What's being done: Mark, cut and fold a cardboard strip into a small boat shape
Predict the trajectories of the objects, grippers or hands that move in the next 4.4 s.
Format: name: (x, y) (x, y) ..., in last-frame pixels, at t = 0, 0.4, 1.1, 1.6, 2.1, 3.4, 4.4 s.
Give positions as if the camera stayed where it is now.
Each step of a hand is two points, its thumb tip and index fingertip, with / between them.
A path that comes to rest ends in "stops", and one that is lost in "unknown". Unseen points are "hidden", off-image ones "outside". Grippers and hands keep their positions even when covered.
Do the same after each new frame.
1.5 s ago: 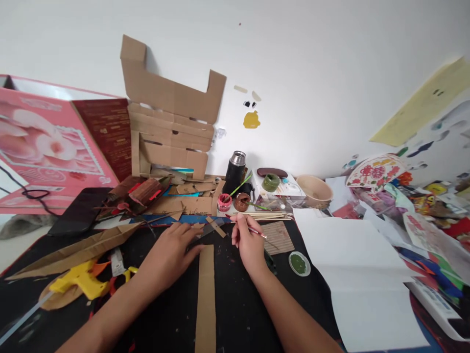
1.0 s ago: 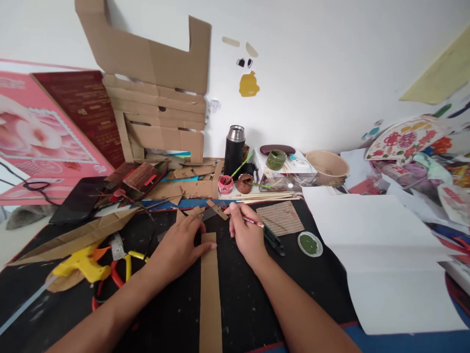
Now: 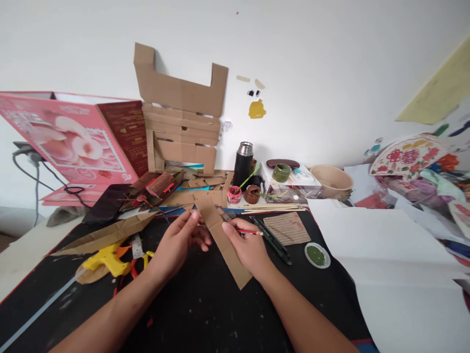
long cardboard strip: (223, 242) (222, 241) (219, 245) (219, 244) (225, 239) (162, 206) (128, 210)
red pencil: (245, 230) (245, 233) (241, 235) (241, 235) (247, 233) (225, 241) (182, 280)
left hand: (203, 211)/(203, 221) (215, 220)/(208, 232) (210, 218)/(207, 232) (217, 225)/(211, 242) (185, 203)/(191, 203) (169, 196)/(167, 203) (162, 196)/(167, 211)
right hand: (223, 223)/(223, 236) (223, 223)/(222, 236) (221, 226)/(222, 237) (222, 226)/(223, 237) (225, 222)/(226, 235) (216, 234)/(215, 241) (197, 263)/(187, 257)

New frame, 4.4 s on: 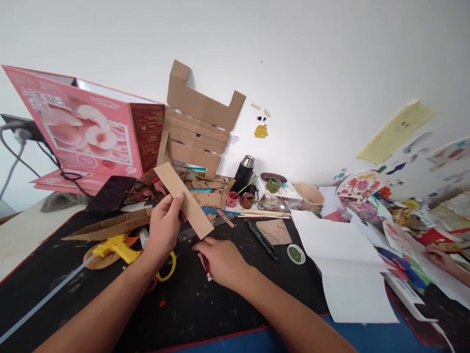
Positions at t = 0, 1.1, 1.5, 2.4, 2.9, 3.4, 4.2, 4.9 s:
long cardboard strip: (184, 201) (172, 193) (157, 187) (156, 187) (134, 178) (198, 212) (208, 214) (191, 173)
red pencil: (204, 261) (191, 260) stops
scissors with red and yellow handles: (157, 265) (157, 265) (157, 265) (151, 271) (197, 259) (217, 227) (225, 223) (231, 227)
left hand: (185, 193)/(184, 206) (174, 187)/(167, 202) (155, 183)/(152, 200) (157, 180)/(158, 198) (137, 174)/(135, 195) (201, 200)/(203, 203) (214, 206)/(209, 213) (192, 164)/(183, 180)
right hand: (201, 254)/(191, 250) (237, 237)/(240, 251) (173, 260)/(179, 262) (151, 280)/(154, 272) (200, 281)/(211, 272) (215, 235)/(221, 232) (231, 218)/(216, 216) (246, 214)/(211, 218)

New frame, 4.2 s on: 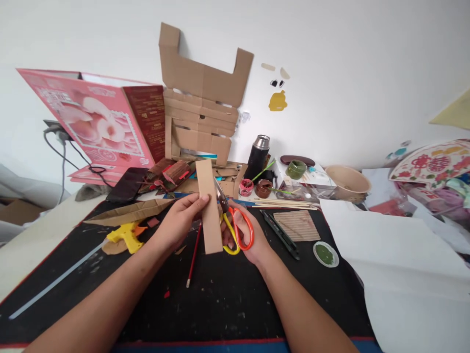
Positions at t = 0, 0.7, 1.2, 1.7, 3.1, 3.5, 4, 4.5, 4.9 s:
long cardboard strip: (209, 206) (188, 160) (181, 157) (186, 158) (179, 155) (179, 155) (183, 157) stops
scissors with red and yellow handles: (231, 217) (237, 223) (231, 230) stops
left hand: (214, 197)/(213, 204) (188, 149)/(181, 168) (184, 149)/(180, 165) (190, 153)/(189, 167) (184, 148)/(182, 164) (186, 148)/(184, 164) (188, 151)/(186, 166) stops
right hand: (235, 211)/(223, 208) (252, 207)/(215, 210) (218, 224)/(213, 223) (216, 226)/(213, 226) (211, 230)/(211, 225) (212, 229)/(211, 225) (213, 228)/(212, 224) (216, 226)/(213, 225) (215, 225)/(214, 228)

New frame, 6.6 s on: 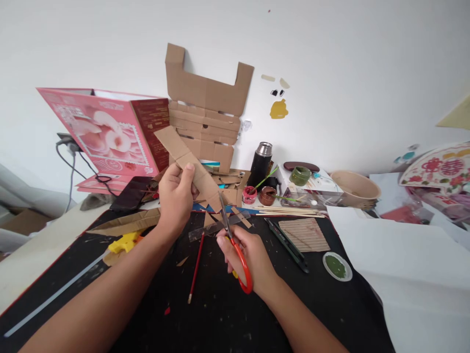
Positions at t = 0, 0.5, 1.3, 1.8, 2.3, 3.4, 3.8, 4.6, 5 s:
long cardboard strip: (189, 168) (188, 166) (196, 171) (197, 173) (197, 173) (199, 175) (199, 174) (201, 174) (207, 177)
left hand: (195, 161)/(191, 176) (193, 160)/(190, 174) (202, 164)/(201, 176) (204, 166)/(201, 180) (203, 166)/(200, 179) (206, 167)/(203, 181) (207, 167)/(203, 181) (208, 166)/(206, 176) (215, 171)/(212, 179)
right hand: (214, 239)/(217, 242) (207, 255)/(210, 234) (221, 234)/(215, 235) (220, 234)/(220, 240) (221, 232)/(226, 245) (227, 234)/(234, 250) (220, 236)/(226, 249) (210, 253)/(216, 240) (218, 237)/(219, 242)

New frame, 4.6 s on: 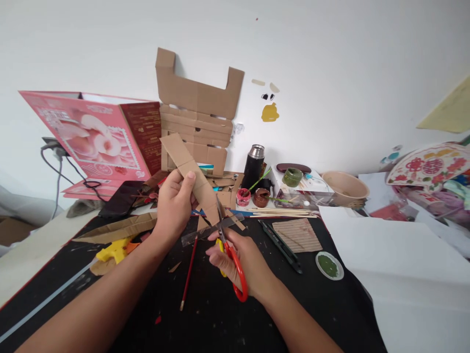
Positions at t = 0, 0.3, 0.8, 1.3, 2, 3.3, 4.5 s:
left hand: (199, 169)/(198, 179) (206, 174)/(204, 182) (205, 174)/(204, 183) (205, 176)/(203, 185) (206, 176)/(203, 185) (201, 177)/(196, 191) (200, 177)/(198, 191)
right hand: (202, 257)/(208, 243) (210, 241)/(212, 245) (216, 235)/(221, 251) (221, 231)/(222, 251) (221, 232)/(222, 253) (218, 235)/(222, 255) (218, 238)/(221, 260)

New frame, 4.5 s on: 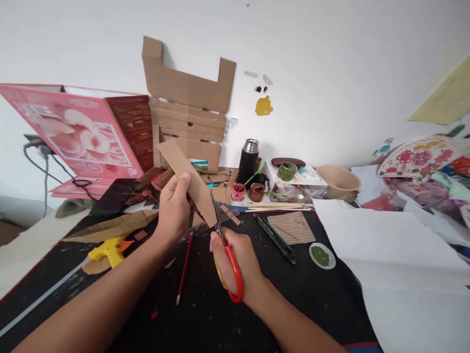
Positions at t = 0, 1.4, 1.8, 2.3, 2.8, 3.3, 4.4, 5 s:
long cardboard strip: (189, 180) (215, 192) (196, 169) (183, 163) (195, 169) stops
scissors with red and yellow handles: (224, 245) (234, 234) (229, 234) (217, 245) stops
left hand: (192, 172)/(191, 187) (219, 182)/(212, 200) (207, 173)/(199, 187) (192, 164)/(180, 182) (205, 173)/(190, 190) stops
right hand: (211, 233)/(215, 254) (217, 221)/(226, 238) (219, 219)/(209, 233) (207, 239)/(197, 244) (202, 244)/(198, 245) stops

